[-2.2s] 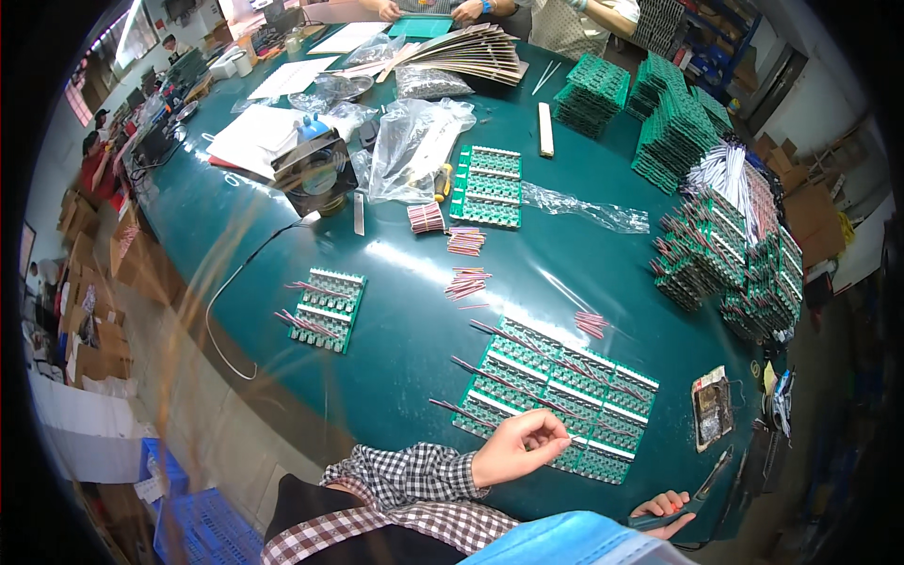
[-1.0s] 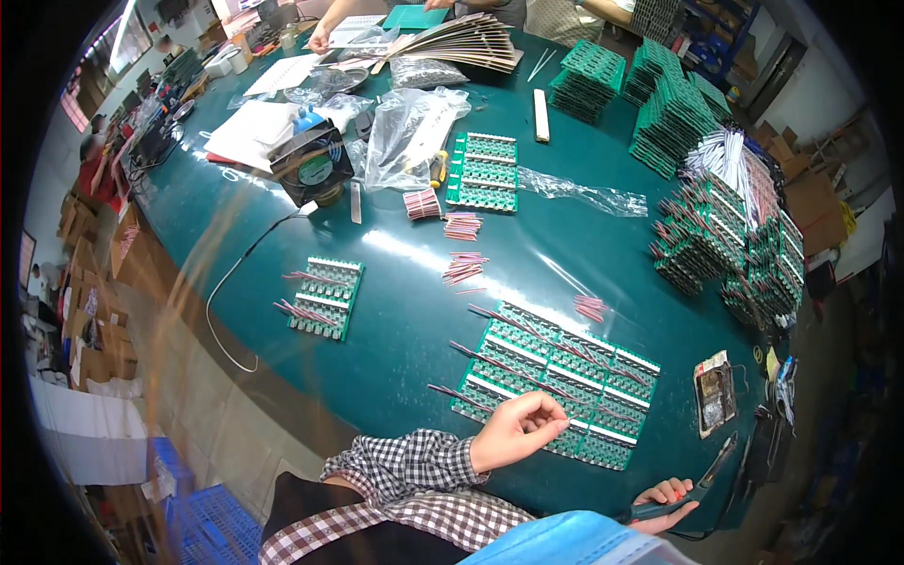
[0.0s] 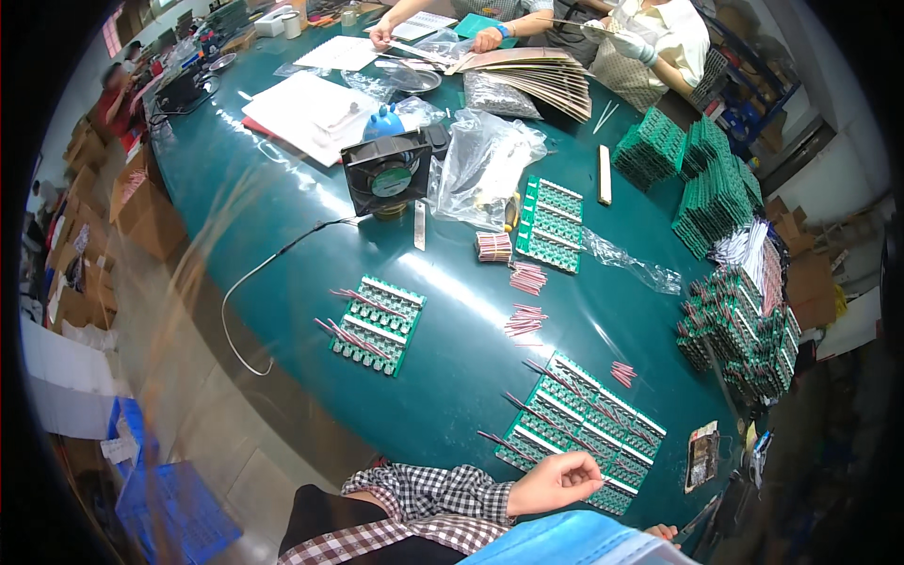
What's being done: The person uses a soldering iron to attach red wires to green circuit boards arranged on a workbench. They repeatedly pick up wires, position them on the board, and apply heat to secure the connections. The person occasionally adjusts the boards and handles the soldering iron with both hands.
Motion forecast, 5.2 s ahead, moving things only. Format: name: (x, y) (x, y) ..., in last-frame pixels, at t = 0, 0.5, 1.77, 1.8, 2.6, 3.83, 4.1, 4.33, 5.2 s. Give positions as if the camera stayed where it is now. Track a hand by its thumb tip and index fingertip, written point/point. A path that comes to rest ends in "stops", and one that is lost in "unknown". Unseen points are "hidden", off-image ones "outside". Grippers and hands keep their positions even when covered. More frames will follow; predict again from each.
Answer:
teal soldering gun with orange trigger: (682, 535) (672, 542) (669, 555) (668, 553) (670, 537) (676, 529) stops
short red wire: (605, 482) hidden (581, 488) (581, 489) hidden hidden hidden hidden hidden
left hand: (598, 487)/(596, 483) (575, 473)/(574, 467) (575, 489)/(573, 485) stops
right hand: (681, 544)/(678, 534) (672, 545)/(667, 534) outside/(653, 550) outside/(652, 549) (667, 547)/(660, 532) (673, 539)/(668, 523) stops

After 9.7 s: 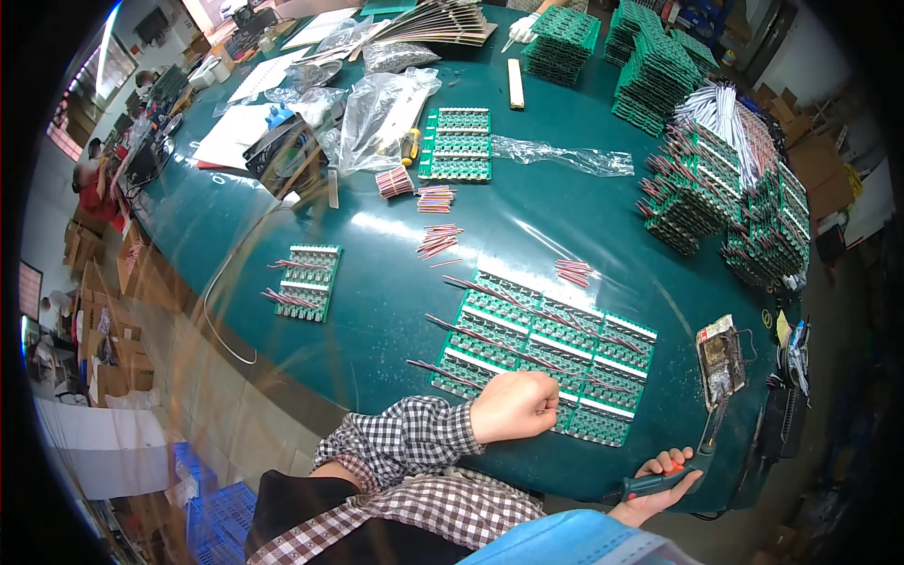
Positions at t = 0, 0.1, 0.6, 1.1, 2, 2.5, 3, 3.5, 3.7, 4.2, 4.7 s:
teal soldering gun with orange trigger: (702, 460) (702, 460) (702, 461) (702, 461) (701, 461) (700, 462) (700, 461) (702, 458) (701, 461) (696, 481) (684, 499)
right hand: (699, 470)/(688, 453) (699, 470)/(688, 453) (699, 471)/(688, 453) (699, 471)/(688, 453) (699, 471)/(688, 453) (698, 472)/(688, 453) (699, 471)/(687, 455) (702, 473)/(688, 454) (699, 475)/(687, 455) (693, 502)/(676, 479) (680, 520)/(662, 498)

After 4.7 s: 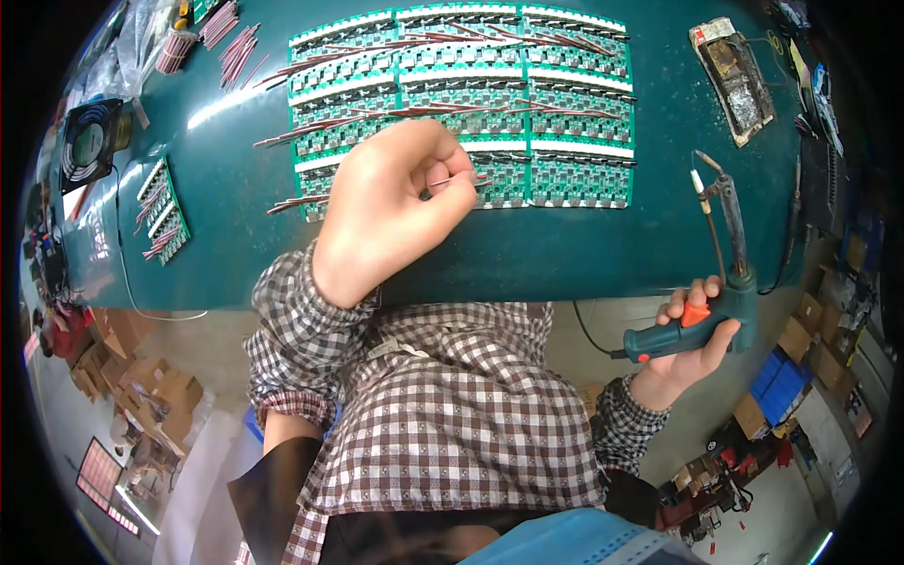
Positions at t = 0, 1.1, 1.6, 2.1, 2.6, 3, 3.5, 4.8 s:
teal soldering gun with orange trigger: (740, 292) (722, 295) (688, 211) (681, 215) (681, 226) (678, 233) (736, 298) (695, 298)
short red wire: (466, 177) (499, 183) (547, 225) (556, 235) (555, 243) (551, 239) (440, 213) (501, 181)
left hand: (457, 179)/(454, 174) (495, 185)/(490, 181) (538, 233)/(528, 222) (537, 249)/(533, 240) (541, 254)/(534, 246) (540, 251)/(532, 243) (443, 213)/(439, 205) (482, 182)/(479, 182)
right hand: (739, 328)/(709, 287) (724, 333)/(690, 291) (581, 246)/(628, 201) (584, 241)/(630, 203) (574, 246)/(623, 214) (570, 251)/(622, 218) (717, 340)/(703, 279) (687, 340)/(670, 285)

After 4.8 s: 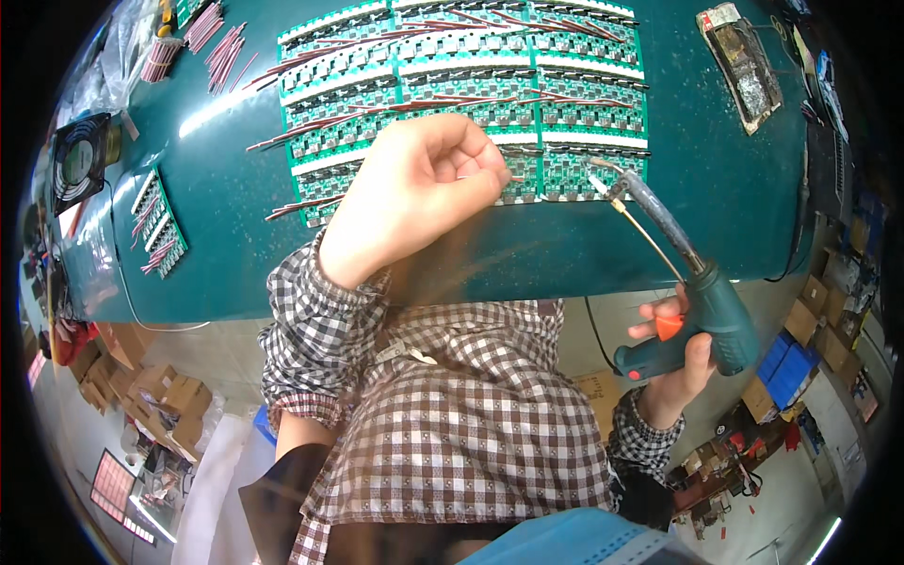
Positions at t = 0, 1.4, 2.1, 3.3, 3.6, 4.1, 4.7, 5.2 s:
teal soldering gun with orange trigger: (710, 294) (678, 294) (669, 292) stops
right hand: (703, 338)/(685, 279) (669, 338)/(652, 290) (658, 337)/(643, 293) (657, 337)/(647, 288) (655, 337)/(645, 287) (652, 339)/(646, 288) stops

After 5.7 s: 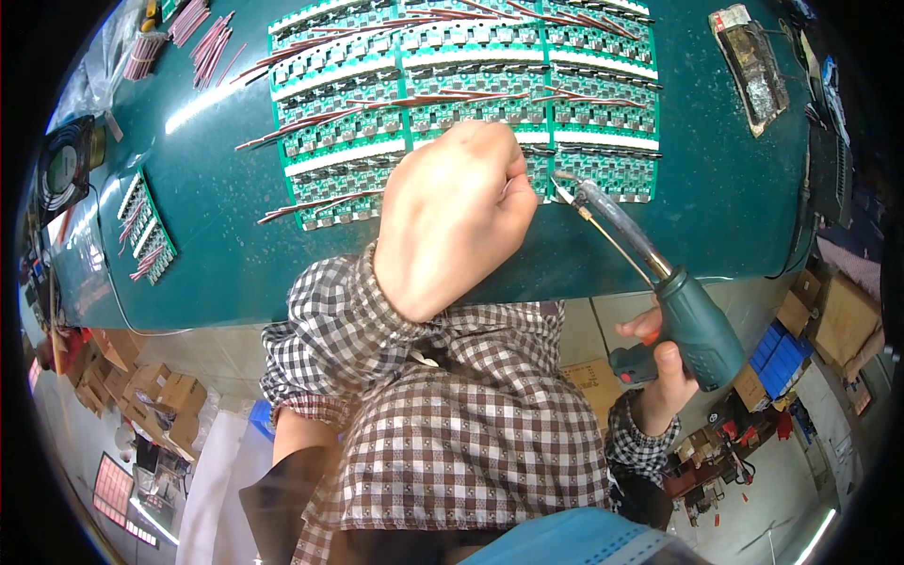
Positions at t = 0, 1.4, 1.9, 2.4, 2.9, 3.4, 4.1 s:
right hand: (667, 347)/(651, 311) (660, 349)/(655, 311) (660, 348)/(653, 294) (655, 345)/(648, 293) (655, 344)/(649, 290) (655, 344)/(647, 293) (681, 346)/(666, 292)

